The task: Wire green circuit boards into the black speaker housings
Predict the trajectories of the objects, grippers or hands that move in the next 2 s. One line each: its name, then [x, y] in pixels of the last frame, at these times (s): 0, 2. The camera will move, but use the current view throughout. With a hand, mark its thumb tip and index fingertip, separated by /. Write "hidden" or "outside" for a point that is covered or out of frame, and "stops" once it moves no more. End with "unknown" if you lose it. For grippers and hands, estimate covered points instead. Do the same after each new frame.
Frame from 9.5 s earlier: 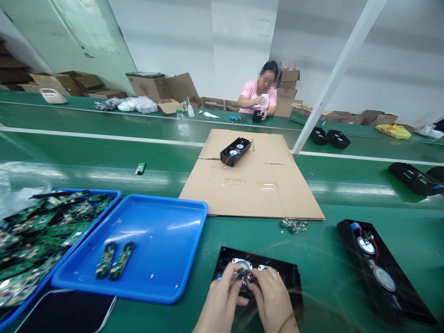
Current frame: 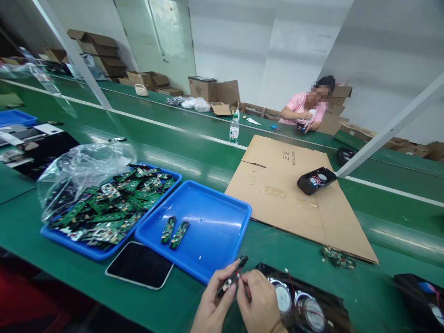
green circuit board: [232, 277] [291, 293]
left hand: [236, 282]/[236, 271] [282, 293]/[285, 278]
right hand: [244, 273]/[240, 285] [299, 296]/[301, 306]

